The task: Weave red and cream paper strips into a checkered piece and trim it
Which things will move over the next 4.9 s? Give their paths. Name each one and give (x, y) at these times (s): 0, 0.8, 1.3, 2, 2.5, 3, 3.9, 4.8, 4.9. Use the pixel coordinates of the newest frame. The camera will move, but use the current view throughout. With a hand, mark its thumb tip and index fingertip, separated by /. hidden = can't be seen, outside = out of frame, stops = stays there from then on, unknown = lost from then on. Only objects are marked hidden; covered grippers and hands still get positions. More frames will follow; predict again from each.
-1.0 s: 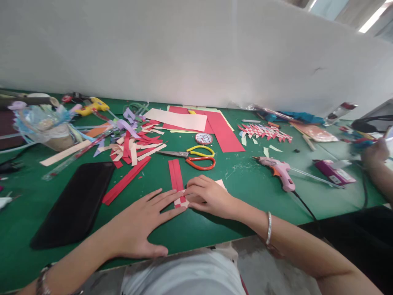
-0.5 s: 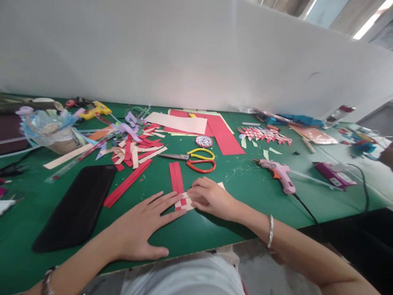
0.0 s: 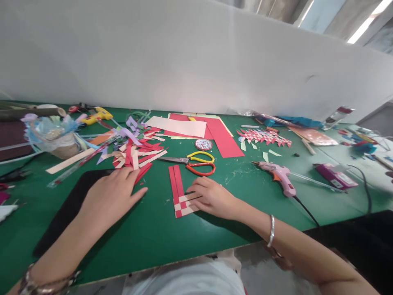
long folded red paper strip: (141, 174) (146, 170) (128, 193) (209, 194) (218, 175) (233, 186) (228, 195) (226, 214) (227, 215)
red and cream woven paper piece: (185, 199) (185, 199) (185, 199) (185, 199) (185, 199) (185, 199) (195, 199) stops
left hand: (146, 189)/(143, 175) (149, 172)/(142, 176) (148, 172)/(149, 170) (202, 191)/(202, 193) (206, 217)/(203, 199) (199, 208)/(199, 206) (201, 207)/(198, 208) (187, 194)/(189, 196) (188, 200)/(190, 201)
right hand: (192, 203)/(187, 195) (200, 191)/(194, 191) (200, 190)/(194, 191) (199, 174)/(196, 194) (218, 184)/(223, 195) (234, 192)/(229, 191) (232, 199)/(231, 201) (217, 215)/(211, 204) (215, 212)/(209, 202)

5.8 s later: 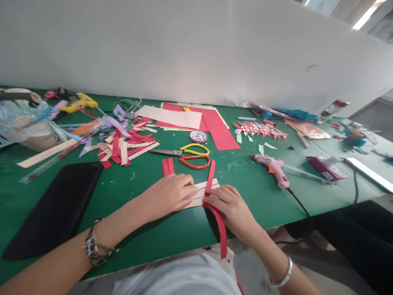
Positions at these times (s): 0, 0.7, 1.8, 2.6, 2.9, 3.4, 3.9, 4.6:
left hand: (188, 197)/(191, 197) (197, 199)/(200, 193) (199, 198)/(193, 199) (192, 197)/(190, 199) (189, 196)/(191, 199) (191, 193)/(197, 191) (197, 191)/(201, 183) (195, 189)/(195, 190)
right hand: (209, 204)/(202, 202) (210, 203)/(203, 202) (211, 203)/(205, 202) (210, 203)/(204, 202) (211, 202)/(205, 201) (211, 203)/(203, 200) (207, 212)/(200, 203) (203, 205)/(202, 205)

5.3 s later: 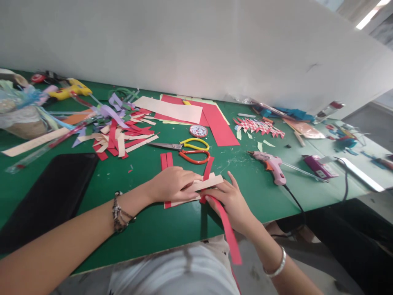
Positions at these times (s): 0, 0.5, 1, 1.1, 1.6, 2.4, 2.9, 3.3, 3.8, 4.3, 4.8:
long folded red paper strip: (214, 202) (213, 202) (209, 206) (205, 208) (205, 208) (214, 189) (207, 184) (207, 178) (208, 177) (208, 179) (207, 181)
left hand: (199, 195)/(200, 183) (202, 192)/(190, 188) (194, 187)/(187, 191) (194, 188)/(186, 192) (196, 191)/(186, 193) (195, 192)/(189, 192) (193, 192)/(192, 193) (197, 196)/(192, 192) (197, 180)/(197, 174) (199, 181)/(196, 181) (192, 177)/(194, 183)
right hand: (208, 197)/(200, 198) (209, 195)/(204, 197) (208, 198)/(207, 195) (207, 202)/(207, 197) (206, 203)/(199, 205) (207, 193)/(206, 194) (207, 192)/(205, 192) (207, 190)/(205, 184) (205, 190)/(205, 186) (206, 189)/(206, 193) (207, 190)/(205, 188)

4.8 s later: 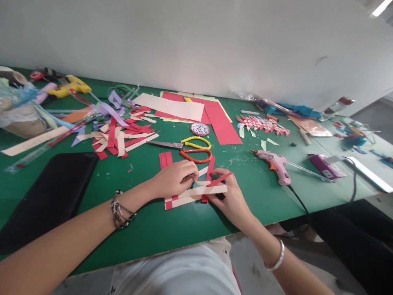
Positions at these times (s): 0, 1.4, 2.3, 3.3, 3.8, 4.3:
left hand: (193, 177)/(195, 183) (196, 179)/(197, 183) (198, 180)/(204, 179) (202, 204)/(210, 177) (204, 210)/(205, 174) (201, 212)/(205, 173)
right hand: (209, 190)/(206, 188) (206, 194)/(201, 196) (205, 187)/(202, 184) (216, 176)/(216, 157) (206, 204)/(203, 178) (209, 198)/(206, 179)

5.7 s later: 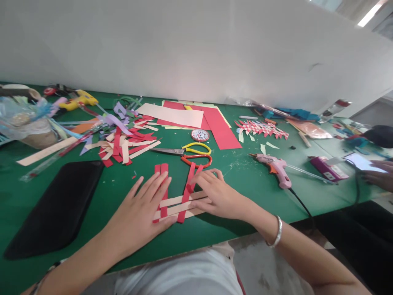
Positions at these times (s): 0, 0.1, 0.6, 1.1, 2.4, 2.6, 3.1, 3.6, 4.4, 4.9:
left hand: (176, 219)/(173, 180) (173, 218)/(170, 180) (162, 217)/(165, 186) (163, 223)/(166, 190) (175, 253)/(178, 208) (174, 262)/(180, 214) (179, 259)/(181, 215) (179, 255)/(187, 215) (181, 262)/(191, 220) (177, 261)/(191, 220)
right hand: (190, 204)/(190, 192) (187, 208)/(187, 196) (190, 198)/(188, 194) (192, 200)/(186, 200) (187, 214)/(184, 189) (189, 215)/(190, 196) (190, 209)/(180, 187) (189, 179)/(178, 165) (186, 171)/(175, 169) (182, 171)/(185, 171)

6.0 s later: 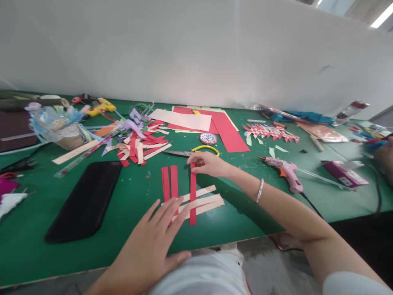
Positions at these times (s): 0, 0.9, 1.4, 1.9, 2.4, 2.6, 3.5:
long folded red paper strip: (193, 193) (183, 193) (183, 192) (184, 193) (182, 193) (182, 193) (183, 189)
left hand: (189, 248)/(192, 206) (178, 215)/(178, 197) (185, 219)/(179, 198) (185, 212)/(178, 195) (182, 214)/(179, 199) (182, 216)/(178, 200) (177, 215)/(180, 193)
right hand: (191, 171)/(188, 165) (180, 171)/(182, 172) (181, 168)/(182, 168) (182, 171)/(181, 168) (182, 170)/(181, 166) (181, 170)/(180, 165) (179, 169)/(176, 162)

